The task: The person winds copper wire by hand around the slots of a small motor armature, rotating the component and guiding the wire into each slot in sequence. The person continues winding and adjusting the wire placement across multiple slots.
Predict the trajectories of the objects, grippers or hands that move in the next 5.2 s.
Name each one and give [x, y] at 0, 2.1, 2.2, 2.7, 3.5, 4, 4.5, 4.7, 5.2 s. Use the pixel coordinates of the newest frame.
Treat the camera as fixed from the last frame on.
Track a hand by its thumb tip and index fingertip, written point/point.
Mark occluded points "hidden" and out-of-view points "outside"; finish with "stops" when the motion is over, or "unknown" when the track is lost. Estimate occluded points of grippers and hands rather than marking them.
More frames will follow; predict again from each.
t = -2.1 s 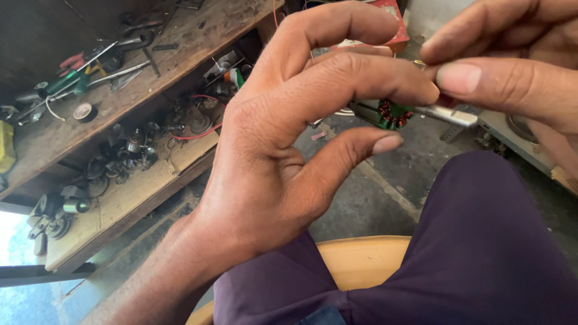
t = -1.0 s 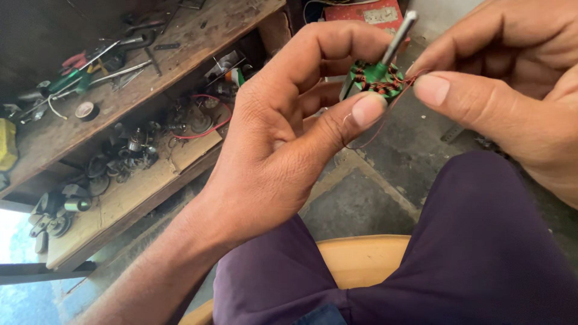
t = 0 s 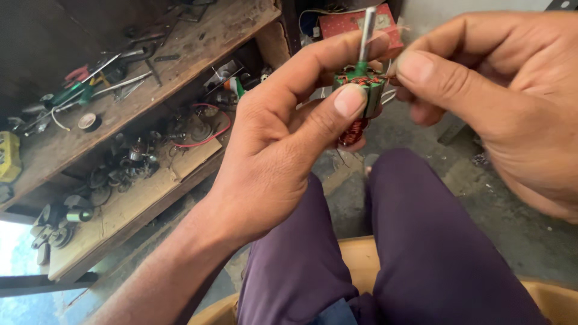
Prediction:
green motor armature with copper windings: [363, 92] [338, 79] [355, 92] [370, 98] [360, 103] [371, 118] [376, 130] stops
thin copper wire: [390, 70] hidden hidden [413, 80] [385, 79] [408, 83] [403, 101] [398, 98] [399, 102]
left hand: [355, 96]/[369, 51] [345, 82]/[354, 44] [356, 97]/[367, 53] [378, 119]/[386, 72] [382, 142]/[363, 58] [397, 160]/[382, 74] [407, 174]/[391, 83] [399, 169]/[380, 70] [396, 171]/[390, 85]
right hand: [424, 60]/[401, 66] [442, 63]/[447, 37] [425, 104]/[426, 63] [446, 77]/[438, 68] [412, 86]/[413, 48] [433, 91]/[441, 77] [416, 100]/[419, 92] [415, 99]/[418, 93] [412, 105]/[416, 95]

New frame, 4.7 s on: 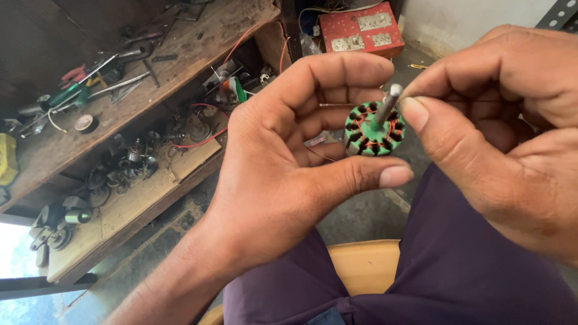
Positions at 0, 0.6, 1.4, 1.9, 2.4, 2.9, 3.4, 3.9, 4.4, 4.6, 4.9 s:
green motor armature with copper windings: [373, 130] [374, 134] [366, 113] [374, 120] [377, 116] [380, 125] [379, 123] [378, 124] [389, 126] [388, 126] [389, 131]
thin copper wire: [400, 101] [401, 105] [395, 86] [405, 91] [411, 87] [414, 94] [411, 91] [412, 93] [420, 89] [418, 88] [421, 93]
left hand: [402, 176]/[382, 73] [399, 178]/[393, 89] [386, 157]/[372, 62] [390, 160]/[380, 78] [395, 157]/[386, 81] [406, 157]/[392, 90] [406, 155]/[395, 81] [402, 158]/[393, 89] [416, 163]/[400, 82] [414, 166]/[402, 77] [414, 169]/[401, 83]
right hand: [418, 103]/[421, 96] [415, 108]/[419, 98] [416, 91]/[427, 77] [425, 89]/[435, 73] [431, 85]/[443, 65] [431, 94]/[445, 71] [433, 87]/[452, 62] [431, 92]/[447, 65] [438, 91]/[436, 85] [441, 93]/[447, 79] [443, 95]/[452, 72]

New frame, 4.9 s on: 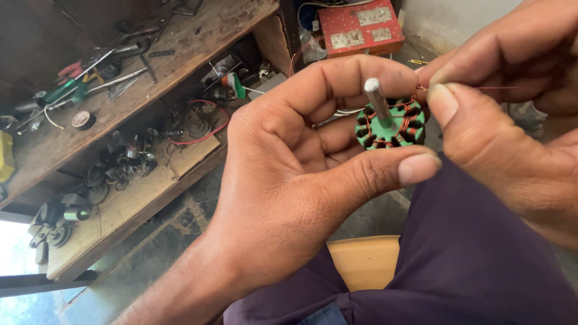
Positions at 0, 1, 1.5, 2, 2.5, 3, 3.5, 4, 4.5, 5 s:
green motor armature with copper windings: [390, 126] [396, 128] [393, 130] [392, 136] [371, 104] [378, 114] [348, 94] [364, 111] [367, 114] [369, 117]
thin copper wire: [423, 88] [424, 91] [423, 95] [483, 95] [407, 75] [413, 90] [380, 63] [406, 83] [412, 86] [414, 90]
left hand: [416, 166]/[403, 78] [423, 170]/[409, 70] [423, 175]/[410, 83] [425, 183]/[416, 81] [396, 150]/[359, 44] [401, 162]/[356, 52] [387, 136]/[352, 49] [378, 141]/[366, 96] [387, 143]/[377, 95] [392, 143]/[382, 95]
right hand: [445, 90]/[454, 66] [442, 99]/[446, 80] [441, 103]/[461, 69] [444, 104]/[457, 80] [452, 41]/[418, 38] [432, 98]/[429, 73] [430, 98]/[434, 71] [431, 92]/[419, 75] [444, 89]/[425, 77] [444, 91]/[428, 78]

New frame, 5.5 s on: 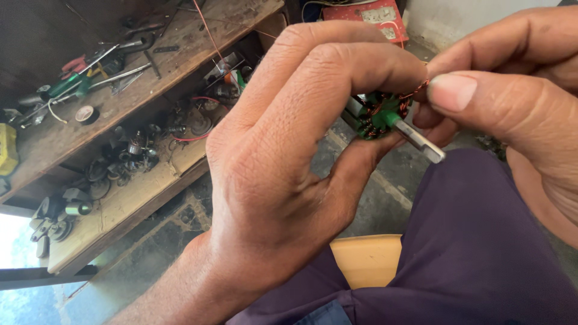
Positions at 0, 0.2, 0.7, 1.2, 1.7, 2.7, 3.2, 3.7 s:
green motor armature with copper windings: [377, 112] [376, 115] [377, 118] [376, 115] [390, 105] [406, 128] [391, 117] [399, 125]
thin copper wire: [421, 87] [420, 90] [410, 101] [425, 91] [428, 74] [416, 60] [420, 84] [426, 85]
left hand: [400, 141]/[391, 96] [400, 142]/[391, 96] [402, 144]/[395, 96] [404, 138]/[396, 90] [424, 130]/[391, 54] [390, 88]/[395, 68] [433, 154]/[414, 74] [434, 165]/[414, 81]
right hand: [451, 86]/[433, 79] [450, 89]/[432, 81] [449, 92]/[431, 81] [452, 91]/[436, 80] [456, 67]/[441, 53] [446, 64]/[451, 58] [448, 85]/[456, 68] [449, 89]/[450, 77]

